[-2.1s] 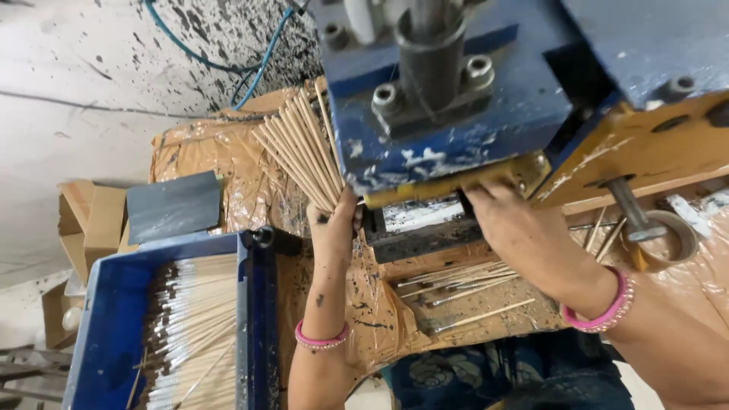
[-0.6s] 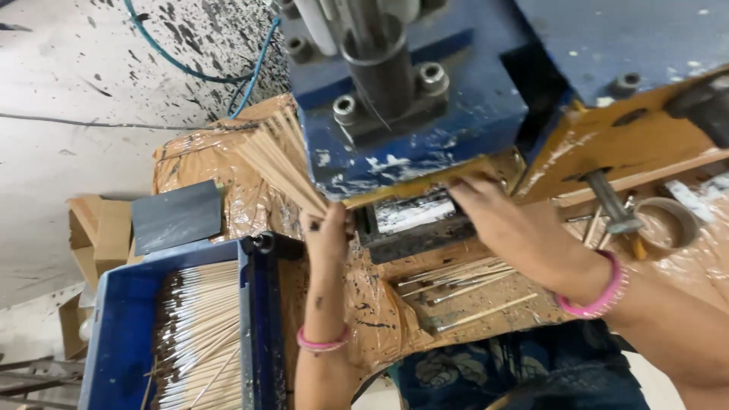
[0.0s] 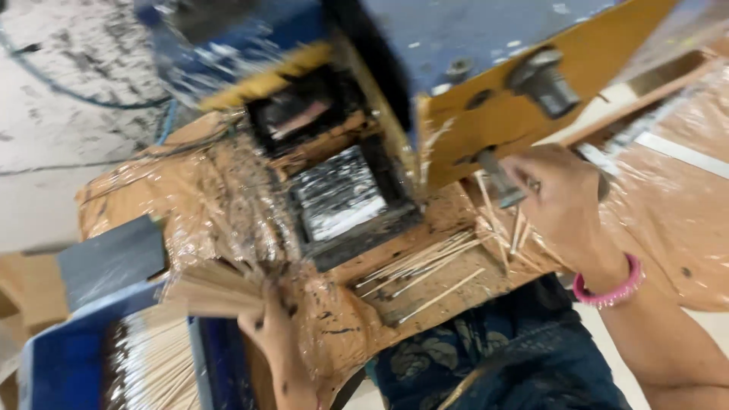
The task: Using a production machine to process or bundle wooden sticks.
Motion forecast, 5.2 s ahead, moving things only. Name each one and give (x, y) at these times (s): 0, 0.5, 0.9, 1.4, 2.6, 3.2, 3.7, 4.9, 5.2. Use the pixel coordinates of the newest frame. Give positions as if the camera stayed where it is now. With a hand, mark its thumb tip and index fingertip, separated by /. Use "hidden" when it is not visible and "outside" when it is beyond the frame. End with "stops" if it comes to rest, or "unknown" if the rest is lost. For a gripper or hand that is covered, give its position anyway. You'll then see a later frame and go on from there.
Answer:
bundle of wooden brush sticks: (219, 292) (266, 249) (225, 203) (235, 267) (227, 196) (276, 315) (205, 200) (329, 280) (201, 209)
wooden brush stick: hidden (363, 254) (335, 203) (399, 186) hidden hidden hidden hidden hidden
wooden brush stick: hidden hidden hidden hidden hidden hidden hidden (388, 256) (315, 211)
left hand: (273, 278)/(284, 289) (311, 277)/(303, 264) (283, 215)/(289, 205) (285, 261)/(286, 259) (282, 211)/(289, 218) (310, 314)/(301, 313) (270, 217)/(272, 222) (333, 299)/(336, 293) (270, 226)/(272, 225)
right hand: (495, 172)/(495, 158) (422, 241)/(406, 231) (414, 202)/(400, 183) (482, 190)/(478, 173) (411, 190)/(392, 170) (446, 241)/(438, 216) (407, 188)/(365, 184) (417, 245)/(403, 232) (389, 200)/(353, 198)

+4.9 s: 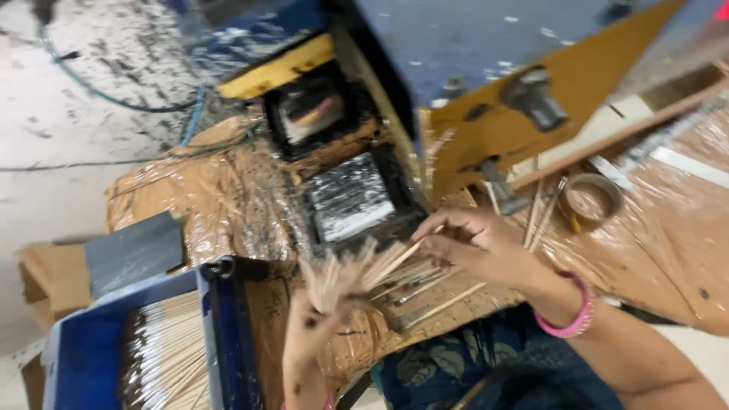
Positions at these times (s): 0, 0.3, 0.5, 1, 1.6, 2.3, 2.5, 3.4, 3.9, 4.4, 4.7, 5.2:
bundle of wooden brush sticks: (339, 279) (223, 201) (248, 187) (243, 242) (305, 256) (250, 178) (268, 224) (216, 196) (236, 185) (350, 280) (264, 240) (258, 186)
wooden brush stick: (399, 260) (331, 210) (351, 196) (371, 216) hidden hidden hidden hidden hidden hidden hidden hidden
wooden brush stick: hidden hidden hidden hidden (396, 257) (354, 189) (350, 208) hidden hidden hidden hidden hidden
wooden brush stick: hidden hidden hidden hidden hidden hidden hidden (331, 205) (342, 189) hidden hidden hidden
wooden brush stick: hidden hidden hidden hidden hidden hidden hidden hidden hidden hidden (362, 248) (437, 237)
left hand: (342, 298)/(345, 292) (286, 223)/(289, 221) (301, 207)/(302, 207) (286, 245)/(292, 241) (336, 286)/(337, 284) (302, 198)/(306, 206) (314, 239)/(318, 240) (279, 207)/(294, 220) (287, 201)/(298, 215) (349, 299)/(340, 301) (307, 259)/(311, 266) (303, 204)/(303, 213)
right hand: (429, 250)/(416, 237) (403, 204)/(369, 200) (431, 197)/(402, 178) (463, 206)/(444, 191) (426, 250)/(417, 240) (423, 183)/(404, 162) (449, 194)/(428, 178) (412, 201)/(380, 191) (420, 186)/(394, 165) (465, 234)/(454, 217) (425, 229)/(410, 223) (427, 196)/(395, 168)

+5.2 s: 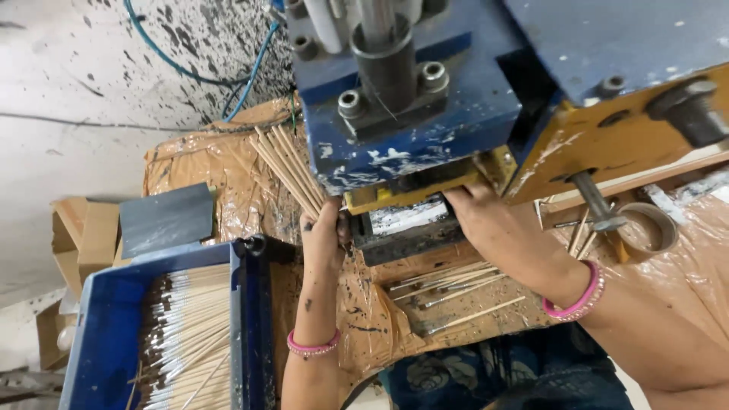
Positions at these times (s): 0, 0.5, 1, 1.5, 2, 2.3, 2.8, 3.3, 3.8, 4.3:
bundle of wooden brush sticks: (290, 173) (260, 276) (308, 250) (280, 169) (283, 274) (390, 305) (268, 172) (277, 181) (402, 290) (263, 175)
wooden brush stick: (472, 244) (559, 241) hidden hidden hidden hidden hidden hidden hidden hidden
left hand: (334, 195)/(332, 204) (300, 283)/(308, 284) (338, 273)/(342, 276) (331, 194)/(337, 203) (316, 282)/(318, 283) (367, 306)/(365, 291) (324, 196)/(323, 206) (324, 206)/(332, 219) (372, 300)/(375, 287) (315, 202)/(324, 217)
right hand: (467, 202)/(438, 170) (558, 195)/(567, 174) (444, 252)/(434, 242) (459, 201)/(440, 173) (549, 200)/(546, 182) (463, 270)/(455, 256) (460, 190)/(423, 172) (461, 201)/(438, 175) (484, 273)/(479, 246) (456, 199)/(416, 183)

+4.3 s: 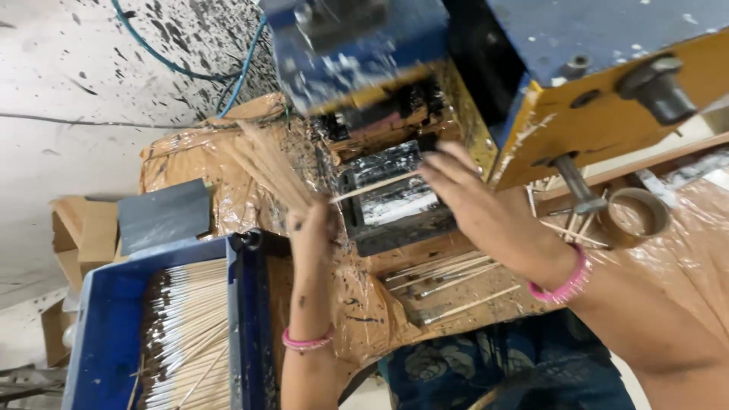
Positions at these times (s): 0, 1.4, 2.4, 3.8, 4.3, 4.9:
bundle of wooden brush sticks: (271, 169) (271, 197) (271, 293) (263, 256) (314, 256) (294, 179)
left hand: (321, 195)/(330, 210) (322, 219)/(323, 236) (309, 294)/(315, 286) (296, 271)/(306, 285) (352, 271)/(357, 271) (333, 197)/(338, 213)
right hand: (459, 191)/(420, 175) (443, 219)/(424, 209) (553, 212)/(554, 192) (546, 206)/(545, 187) (467, 244)/(458, 231) (460, 200)/(442, 172)

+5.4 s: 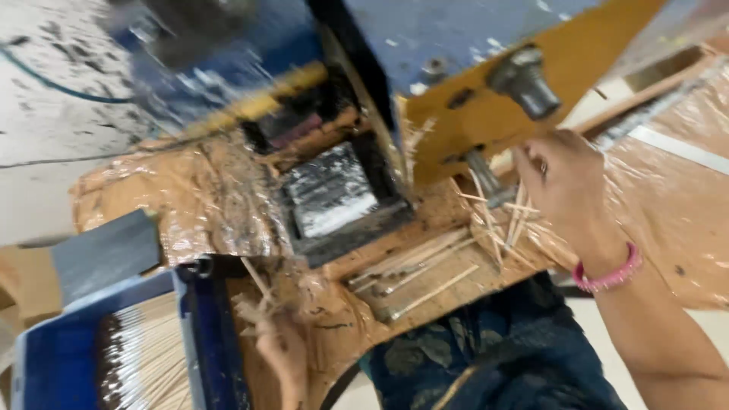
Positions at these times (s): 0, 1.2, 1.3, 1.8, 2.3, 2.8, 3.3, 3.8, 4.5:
bundle of wooden brush sticks: (256, 298) (236, 203) (233, 216) (373, 272) (202, 197) (236, 209) (371, 286) (198, 209) (225, 254)
left hand: (283, 314)/(282, 298) (280, 220)/(289, 237) (271, 234)/(289, 246) (349, 291)/(352, 276) (271, 219)/(276, 230) (288, 231)/(302, 239) (334, 304)/(335, 291) (264, 222)/(269, 231) (248, 257)/(253, 246)
right hand: (504, 157)/(511, 152) (396, 181)/(374, 167) (406, 192)/(378, 177) (419, 258)/(403, 233) (393, 183)/(352, 183) (412, 175)/(387, 160) (444, 244)/(440, 232) (392, 184)/(352, 175) (485, 164)/(468, 156)

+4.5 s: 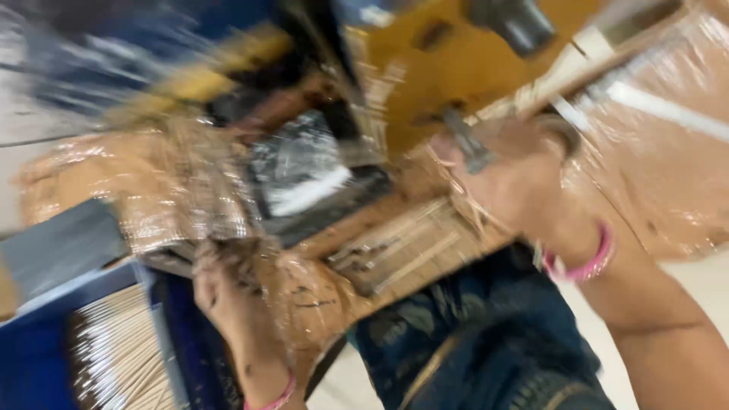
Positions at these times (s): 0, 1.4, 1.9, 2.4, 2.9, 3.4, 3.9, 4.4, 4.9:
bundle of wooden brush sticks: (188, 253) (227, 320) (283, 312) (187, 206) (186, 179) (347, 263) hidden hidden hidden
wooden brush stick: hidden hidden hidden (299, 197) (297, 172) hidden hidden hidden hidden
wooden brush stick: hidden hidden hidden hidden hidden (375, 242) (304, 177) (295, 185) hidden
wooden brush stick: hidden hidden hidden hidden hidden hidden (198, 179) (221, 213) (359, 238)
wooden brush stick: hidden (574, 228) (499, 257) stops
left hand: (215, 254)/(220, 241) (262, 303)/(263, 294) (301, 311)/(300, 297) (253, 228)/(262, 242) (242, 211)/(252, 201) (324, 286)/(331, 282) (252, 201)/(254, 209) (230, 224)/(236, 219) (324, 277)/(331, 268)
right hand: (463, 145)/(445, 136) (535, 164)/(522, 152) (501, 138)/(499, 133) (377, 174)/(340, 168) (393, 155)/(359, 141) (403, 235)/(388, 218) (385, 162)/(350, 146) (404, 171)/(369, 151) (392, 213)/(379, 193)

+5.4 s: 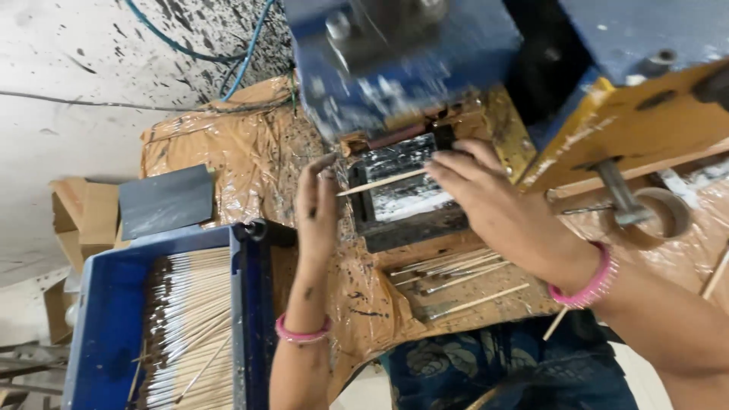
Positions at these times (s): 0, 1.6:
wooden brush stick: (716, 273) (644, 274)
right hand: (473, 186)/(433, 166) (651, 276)/(672, 273)

